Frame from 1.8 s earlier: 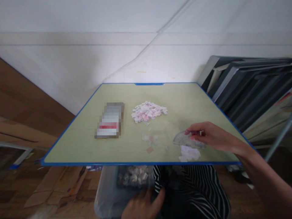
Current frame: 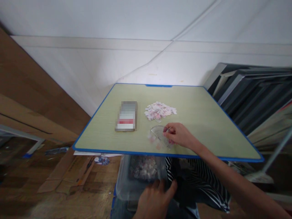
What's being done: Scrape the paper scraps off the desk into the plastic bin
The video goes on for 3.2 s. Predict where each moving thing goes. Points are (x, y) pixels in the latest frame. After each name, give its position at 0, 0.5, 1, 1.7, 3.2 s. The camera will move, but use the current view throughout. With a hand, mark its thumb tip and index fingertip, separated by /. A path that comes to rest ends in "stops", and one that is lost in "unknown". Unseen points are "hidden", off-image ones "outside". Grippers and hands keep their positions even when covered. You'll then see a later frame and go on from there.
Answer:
clear plastic protractor: (161, 134) (169, 122) (154, 133) (152, 137) (137, 138)
small bunch of translucent pinkish scraps: (155, 141) (155, 141) (155, 142) (151, 145) (130, 155)
left hand: (165, 196)/(176, 181) (169, 194)/(178, 181) (167, 195)/(177, 185) (172, 195)/(179, 183) (171, 195)/(178, 183)
right hand: (166, 133)/(165, 134) (169, 120)/(167, 121) (158, 129)/(155, 129) (157, 136)/(159, 137) (141, 137)/(137, 136)

